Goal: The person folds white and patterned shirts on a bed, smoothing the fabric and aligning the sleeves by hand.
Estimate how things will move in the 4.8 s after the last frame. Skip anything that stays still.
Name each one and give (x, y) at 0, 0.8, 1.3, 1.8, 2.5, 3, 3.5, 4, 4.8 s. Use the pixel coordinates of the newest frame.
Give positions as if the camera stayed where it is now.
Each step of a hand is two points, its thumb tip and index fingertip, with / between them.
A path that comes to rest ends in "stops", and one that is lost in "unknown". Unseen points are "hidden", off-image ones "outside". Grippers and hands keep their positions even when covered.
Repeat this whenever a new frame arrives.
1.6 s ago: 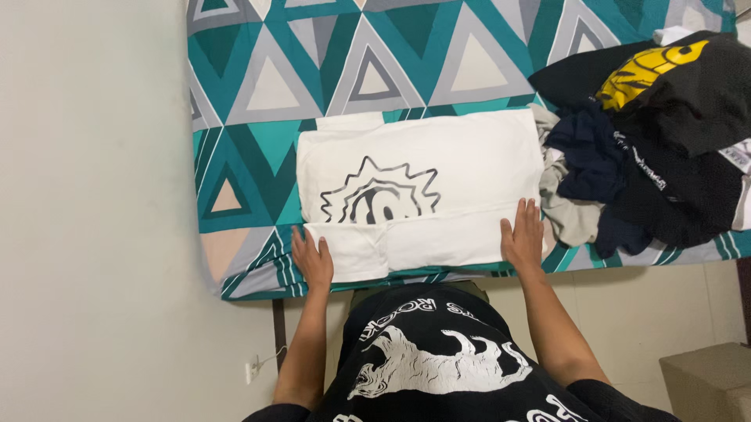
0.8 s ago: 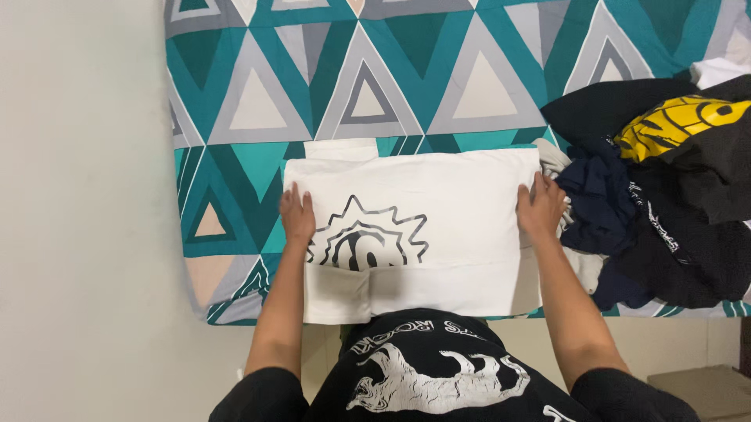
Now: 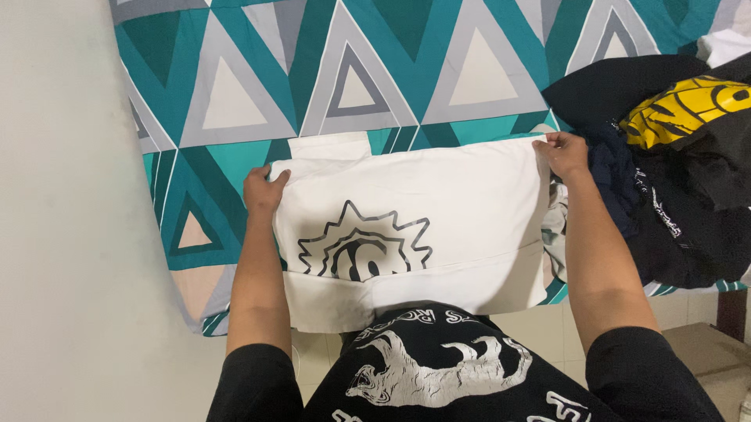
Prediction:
white T-shirt with black sun print: (413, 232) (411, 227) (406, 232) (409, 259) (414, 266) (415, 267) stops
left hand: (289, 172)/(267, 164) (280, 158)/(277, 153) (260, 159)/(259, 154) (250, 232)/(246, 215) (275, 285)/(270, 271) (274, 276)/(267, 268) (319, 306)/(318, 294) (313, 298)/(311, 296) (315, 292)/(311, 288)
right hand: (535, 143)/(543, 140) (531, 149)/(534, 136) (552, 147)/(557, 139) (551, 201)/(554, 189) (544, 232)/(546, 222) (541, 244)/(542, 233) (538, 265)/(536, 253) (544, 258)/(546, 251) (538, 251)/(539, 246)

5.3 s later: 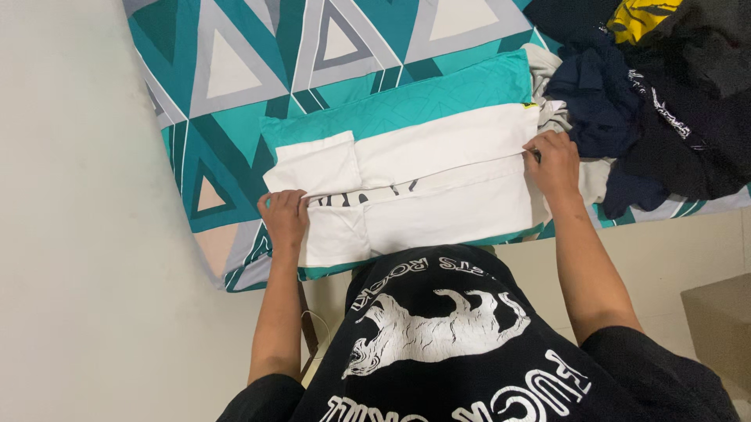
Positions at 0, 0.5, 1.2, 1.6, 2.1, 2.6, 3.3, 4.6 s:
white T-shirt with black sun print: (406, 188) (406, 190) (408, 192) (417, 190) (417, 189) (406, 184) (409, 168) (416, 160)
left hand: (305, 199)/(302, 193) (299, 211)/(296, 207) (292, 210)/(281, 206) (290, 210)/(284, 217) (297, 207)/(294, 207) (307, 227)/(296, 222) (310, 232)/(292, 229) (310, 228)/(300, 226)
right hand: (528, 156)/(527, 150) (533, 162)/(533, 156) (498, 143)/(494, 140) (364, 186)/(368, 181) (358, 181)/(366, 161) (377, 189)/(373, 175) (543, 185)/(547, 180) (555, 179)/(550, 177)

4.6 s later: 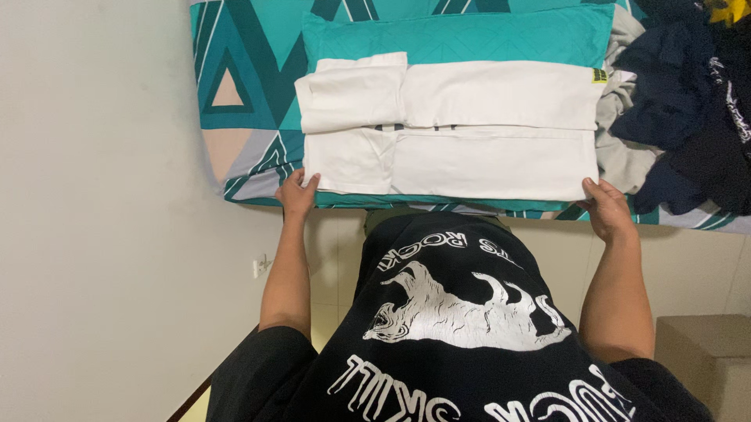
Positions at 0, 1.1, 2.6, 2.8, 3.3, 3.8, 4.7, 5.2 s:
white T-shirt with black sun print: (448, 129) (441, 136) (442, 144) (440, 144) (440, 145) (444, 145) (439, 151) (439, 150)
left hand: (318, 177)/(307, 172) (297, 188)/(298, 187) (306, 190)/(304, 188) (306, 195)/(304, 193) (303, 195)/(304, 195) (313, 181)/(309, 169) (339, 153)/(332, 134) (317, 152)/(325, 143)
right hand: (586, 180)/(580, 177) (572, 194)/(575, 188) (566, 212)/(566, 213) (572, 193)/(572, 194) (573, 192)/(567, 193) (574, 180)/(593, 164) (561, 159)/(572, 143) (577, 152)/(579, 149)

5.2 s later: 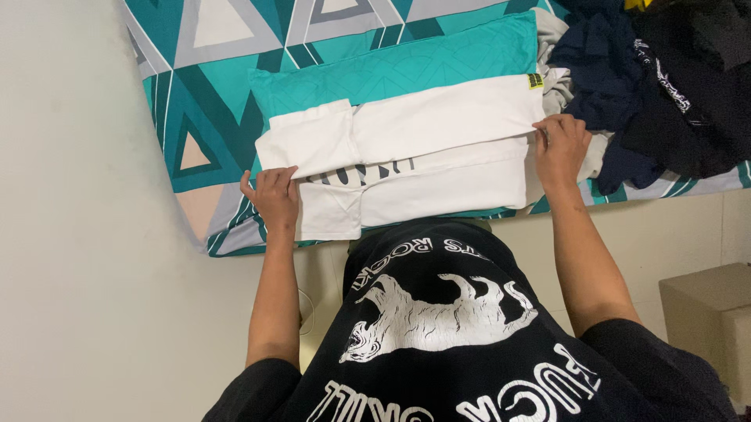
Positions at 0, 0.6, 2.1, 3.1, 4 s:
left hand: (291, 180)/(296, 170) (294, 157)/(294, 143) (322, 199)/(324, 190) (329, 188)/(325, 183) (330, 177)/(331, 170)
right hand: (537, 134)/(537, 131) (544, 116)/(538, 111) (531, 156)/(534, 148) (542, 148)/(541, 144) (546, 140)/(548, 137)

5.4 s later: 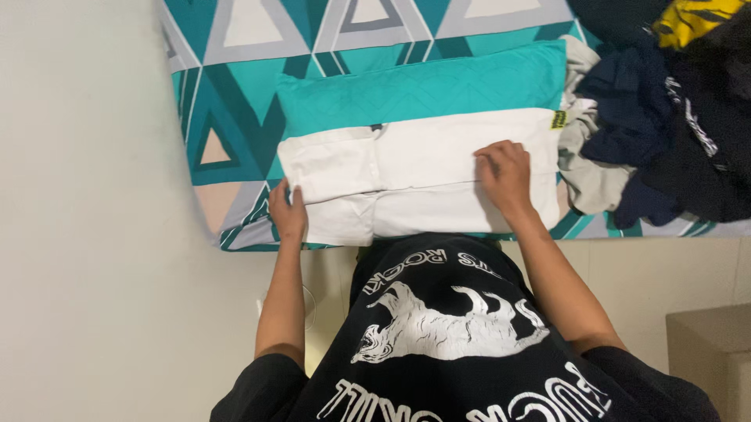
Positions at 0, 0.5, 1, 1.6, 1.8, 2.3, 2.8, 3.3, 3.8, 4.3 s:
left hand: (293, 186)/(285, 178) (298, 172)/(296, 172) (300, 152)/(292, 146) (289, 157)/(287, 152) (290, 199)/(293, 195) (310, 200)/(308, 203) (320, 182)/(319, 184) (316, 185)/(309, 185) (331, 202)/(303, 190) (327, 201)/(312, 192)
right hand: (483, 157)/(479, 155) (376, 158)/(385, 138) (393, 149)/(396, 138) (386, 140)/(385, 131) (384, 181)/(400, 184) (391, 190)/(397, 194) (387, 145)/(393, 157) (385, 138)/(392, 134) (372, 205)/(376, 188) (371, 204)/(371, 191)

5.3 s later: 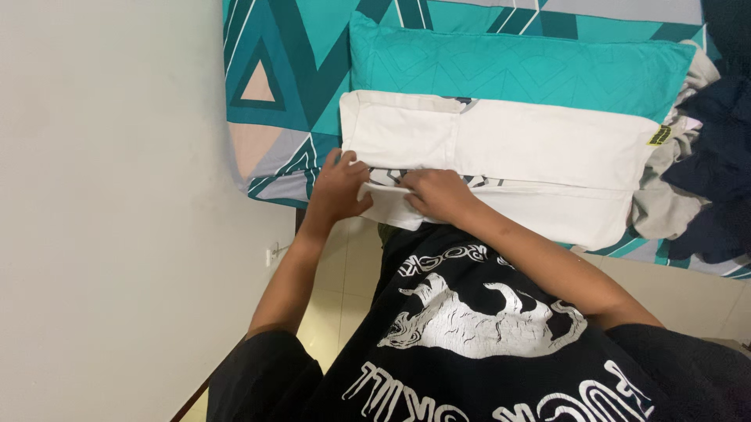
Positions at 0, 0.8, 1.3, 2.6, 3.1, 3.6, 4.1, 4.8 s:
white T-shirt with black sun print: (490, 171) (483, 171) (486, 172) (515, 169) (491, 164) (472, 159) (450, 167) (459, 163)
left hand: (368, 194)/(365, 181) (343, 167)/(341, 170) (356, 174)/(350, 160) (446, 180)/(445, 149) (337, 160)/(327, 152) (336, 146)/(331, 146) (322, 153)/(321, 148) (317, 192)/(316, 188)
right hand: (408, 197)/(404, 189) (423, 193)/(431, 179) (468, 191)/(464, 179) (541, 182)/(544, 156) (439, 206)/(436, 193) (416, 172)/(420, 179) (395, 194)/(406, 187) (440, 215)/(436, 220)

